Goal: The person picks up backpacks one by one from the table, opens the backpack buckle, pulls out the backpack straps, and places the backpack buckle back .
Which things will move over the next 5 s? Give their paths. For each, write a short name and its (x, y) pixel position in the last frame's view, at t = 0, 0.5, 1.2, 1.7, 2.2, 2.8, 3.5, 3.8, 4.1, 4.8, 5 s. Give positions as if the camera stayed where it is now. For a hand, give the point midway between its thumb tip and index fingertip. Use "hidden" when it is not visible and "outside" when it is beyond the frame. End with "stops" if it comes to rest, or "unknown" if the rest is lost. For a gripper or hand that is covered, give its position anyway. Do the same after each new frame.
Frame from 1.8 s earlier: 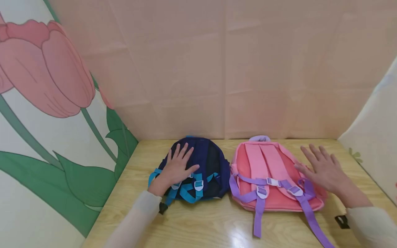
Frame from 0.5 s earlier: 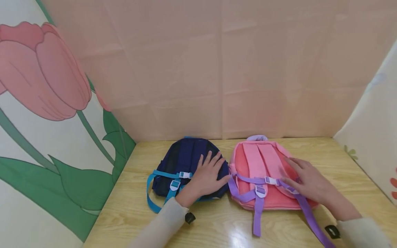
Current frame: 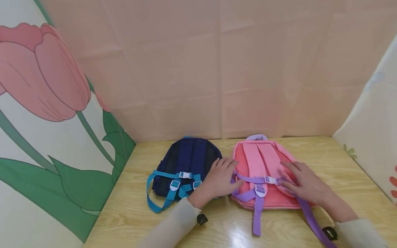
left hand: (249, 172) (260, 175) (272, 179) stops
right hand: (288, 174) (285, 178) (280, 180) (281, 182) (281, 181) (281, 180) (282, 180) stops

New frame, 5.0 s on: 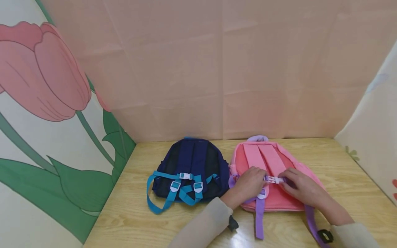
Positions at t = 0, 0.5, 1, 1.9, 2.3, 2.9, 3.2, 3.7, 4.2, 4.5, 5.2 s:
right hand: (286, 182) (286, 184) (286, 183) (281, 181) (279, 180) (279, 180) stops

